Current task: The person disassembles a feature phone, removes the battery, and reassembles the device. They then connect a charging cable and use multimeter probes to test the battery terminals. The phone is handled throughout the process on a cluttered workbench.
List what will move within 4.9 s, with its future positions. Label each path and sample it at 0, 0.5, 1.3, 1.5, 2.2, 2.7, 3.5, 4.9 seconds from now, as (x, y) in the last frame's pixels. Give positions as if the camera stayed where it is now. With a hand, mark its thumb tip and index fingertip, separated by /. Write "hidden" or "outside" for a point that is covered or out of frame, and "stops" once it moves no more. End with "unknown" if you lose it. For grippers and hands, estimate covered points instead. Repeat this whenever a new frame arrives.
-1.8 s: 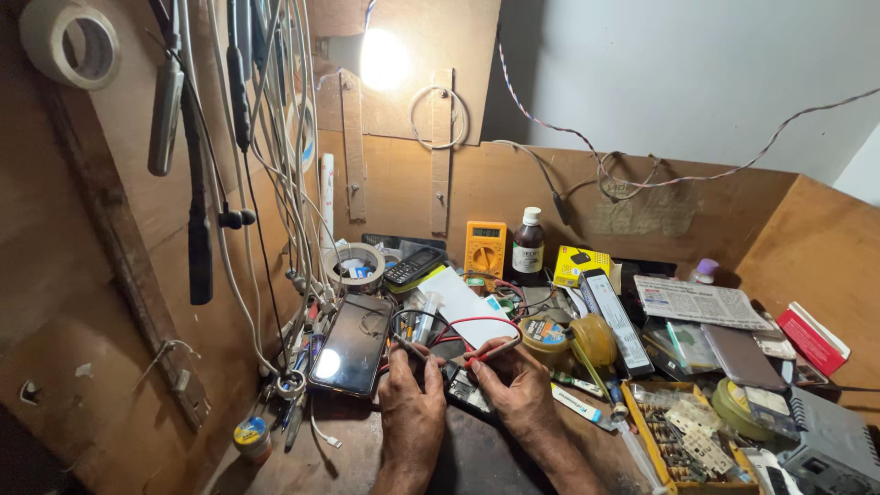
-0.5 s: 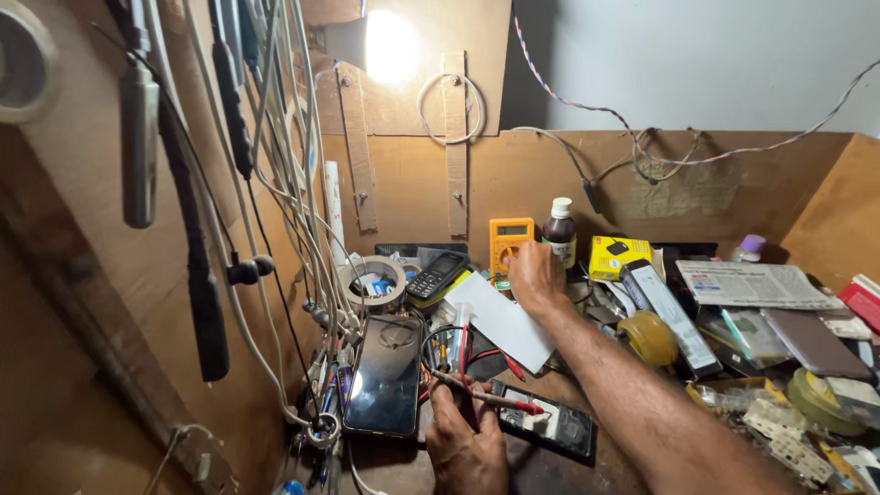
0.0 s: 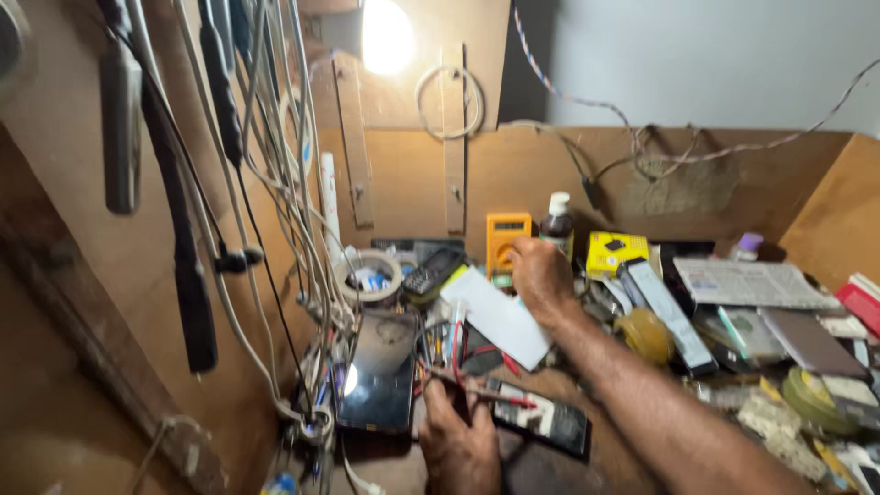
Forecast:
red multimeter probe: (499, 397) (498, 398) (479, 388) (485, 385) (531, 360) (529, 360) (532, 360) (485, 399)
right hand: (512, 254)/(512, 249) (502, 250)/(512, 253) (500, 398)/(497, 385) (511, 397)/(506, 387) (516, 366)/(515, 362) (516, 367)/(514, 363) (517, 368)/(514, 363) (490, 419)/(482, 378)

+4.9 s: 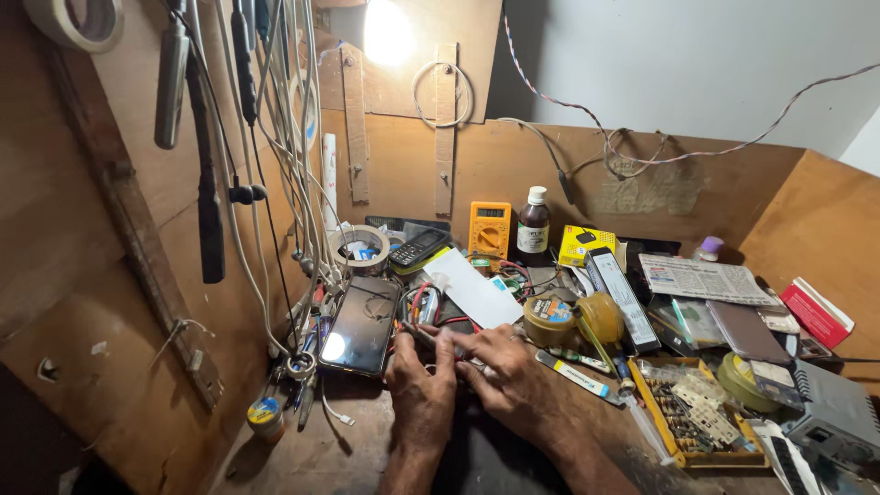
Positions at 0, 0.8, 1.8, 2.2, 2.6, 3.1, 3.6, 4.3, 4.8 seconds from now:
black feature phone with open back: (477, 371) (481, 371) (496, 361) (500, 370) (492, 367) (495, 346) (491, 338) (471, 301) (481, 298)
red multimeter probe: (455, 349) (428, 269) hidden hidden hidden (406, 314) stops
black multimeter probe: (421, 336) (426, 275) hidden hidden hidden (404, 322) stops
white charging cable: hidden (417, 397) (417, 397) (417, 397) (408, 414) (453, 445) (461, 419) (467, 456) (492, 401)
left hand: (444, 332)/(432, 335) (421, 216)/(431, 245) (456, 263)/(454, 246) (454, 268)/(457, 261) (461, 352)/(443, 362) (476, 377)/(473, 366) (481, 365)/(493, 355) (479, 323)/(469, 324) (490, 316)/(489, 319)
right hand: (459, 368)/(456, 334) (469, 390)/(482, 350) (477, 383)/(491, 343) (481, 387)/(490, 348) (483, 388)/(498, 337) (505, 335)/(522, 314) (485, 360)/(487, 331) (482, 362)/(488, 377) (497, 344)/(492, 367)

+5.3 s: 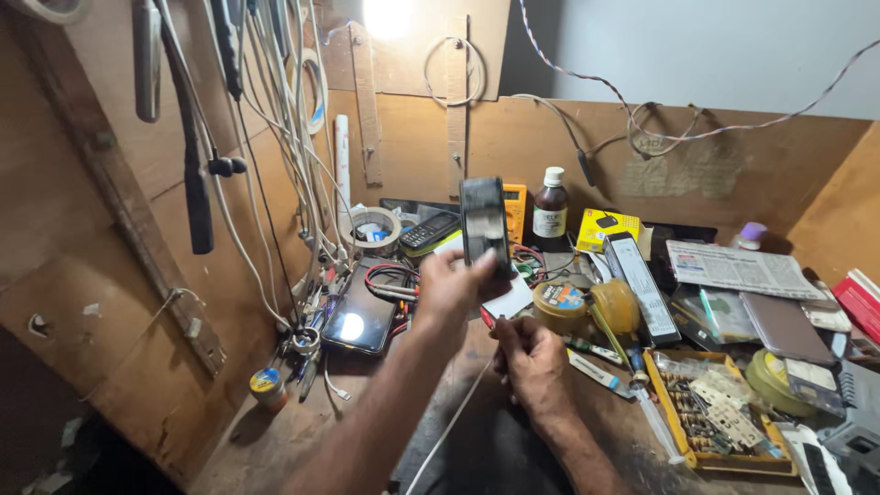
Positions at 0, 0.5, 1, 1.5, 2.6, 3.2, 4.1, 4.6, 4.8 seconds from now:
black feature phone with open back: (484, 231) (458, 303) (512, 313) (515, 320) (510, 319) (506, 320) (509, 321) (513, 316) (512, 309)
white charging cable: (474, 385) hidden hidden hidden (384, 439) (357, 417) (393, 480) (408, 387) (408, 387)
left hand: (488, 250)/(491, 253) (469, 328)/(461, 324) (502, 360)/(476, 323) (437, 355)/(426, 336) (375, 325)/(370, 321) (335, 313)/(330, 300) (393, 370)/(402, 362) (473, 344)/(456, 319) (491, 321)/(481, 306)
right hand: (501, 323)/(495, 341) (520, 314)/(508, 313) (515, 318)/(515, 312) (517, 321)/(520, 317) (512, 322)/(518, 317) (509, 324)/(515, 318) (510, 324)/(517, 320) (518, 318)/(519, 314) (519, 314)/(518, 306)

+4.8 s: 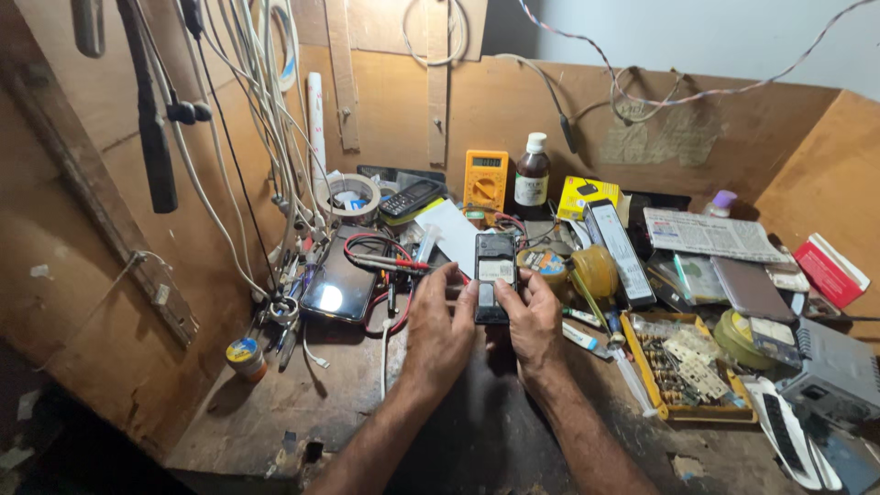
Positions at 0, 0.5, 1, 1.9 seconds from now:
black feature phone with open back: (494, 276) (484, 281) (475, 277) (483, 286)
right hand: (501, 282)/(500, 274) (500, 274)/(489, 279) (489, 287)/(487, 276) (474, 305)/(504, 281)

